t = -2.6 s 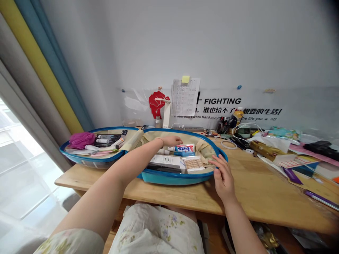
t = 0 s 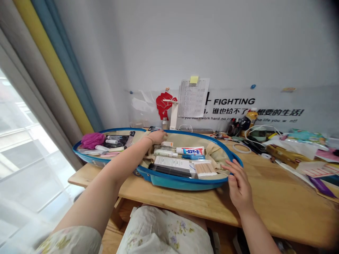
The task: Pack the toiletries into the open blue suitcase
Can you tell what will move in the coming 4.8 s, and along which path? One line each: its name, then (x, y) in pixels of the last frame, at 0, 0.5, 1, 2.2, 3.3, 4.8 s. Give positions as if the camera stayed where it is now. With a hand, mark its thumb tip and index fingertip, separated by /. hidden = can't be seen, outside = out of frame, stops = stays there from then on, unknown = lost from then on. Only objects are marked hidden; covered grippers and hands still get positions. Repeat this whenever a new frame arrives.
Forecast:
beige cosmetic tube: hidden hidden (120, 149) hidden (163, 154) (163, 154)
left hand: (163, 139)/(167, 135) (113, 150)/(118, 149) (116, 151)/(121, 149) (160, 155)/(165, 153) (109, 150)/(109, 147) (154, 134)/(158, 131)

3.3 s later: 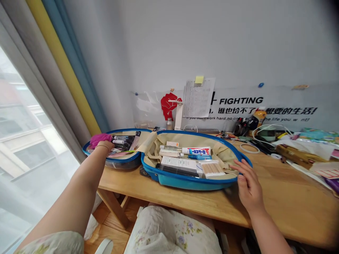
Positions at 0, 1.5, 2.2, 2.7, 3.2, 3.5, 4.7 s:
small white bottle: hidden hidden hidden (121, 132) (167, 141) (170, 145) (170, 144)
left hand: (117, 150)/(116, 147) (160, 134)/(164, 132) (115, 144)/(119, 140) (123, 136)/(125, 133) (167, 145)/(168, 140) (166, 145)/(170, 144) (119, 139)/(122, 138)

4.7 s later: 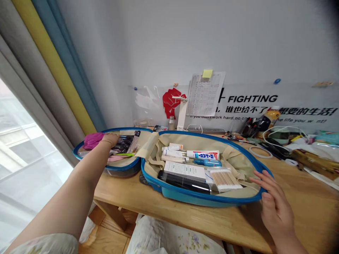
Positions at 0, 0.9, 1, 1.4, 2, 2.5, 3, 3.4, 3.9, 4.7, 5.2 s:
small gray tube: hidden (197, 156) (198, 159) (197, 161) stops
green toothbrush: (125, 155) (125, 155) (125, 155) (125, 155) (125, 156) (125, 157) (145, 158) (177, 159) (186, 174) (186, 186) (186, 186)
left hand: (116, 140)/(119, 139) (194, 160)/(196, 153) (194, 161)/(196, 156) (191, 160)/(197, 158) (157, 132)/(162, 130) (121, 159)/(128, 157) unknown

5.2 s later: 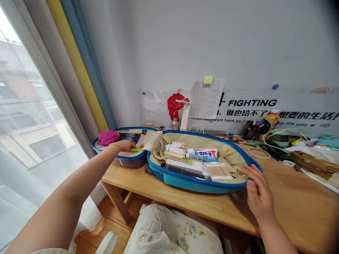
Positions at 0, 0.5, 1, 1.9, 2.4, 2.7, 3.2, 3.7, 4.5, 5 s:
lime green comb: (136, 150) (139, 130) (183, 165) (180, 162) stops
thin dark makeup pencil: hidden hidden hidden hidden hidden hidden (144, 128) (185, 154) (181, 158) (181, 158)
left hand: (130, 151)/(136, 149) (137, 134)/(138, 133) (177, 163)/(180, 161) (166, 140)/(167, 138) (133, 151)/(137, 149) (134, 150)/(133, 149) (143, 132)/(143, 131) (179, 159)/(183, 153) (152, 129)/(152, 128) (149, 145)/(146, 147)

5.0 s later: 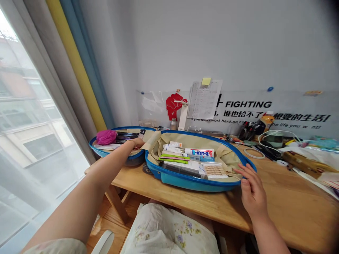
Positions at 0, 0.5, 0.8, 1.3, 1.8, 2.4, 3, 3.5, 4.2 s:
small metal grooming tool: hidden hidden (185, 139) (189, 150) (188, 150) (188, 149) (188, 151) (189, 150) hidden

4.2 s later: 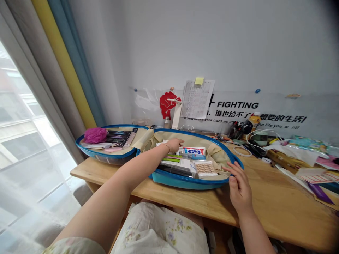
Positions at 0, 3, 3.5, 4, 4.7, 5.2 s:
round pink pad: hidden (113, 148) (121, 142) (165, 156) (165, 160) (165, 160)
left hand: (178, 147)/(183, 143) (112, 158)/(116, 157) (124, 143)/(119, 146) (163, 158)/(169, 154) (158, 151)/(160, 158) (107, 136)/(101, 130)

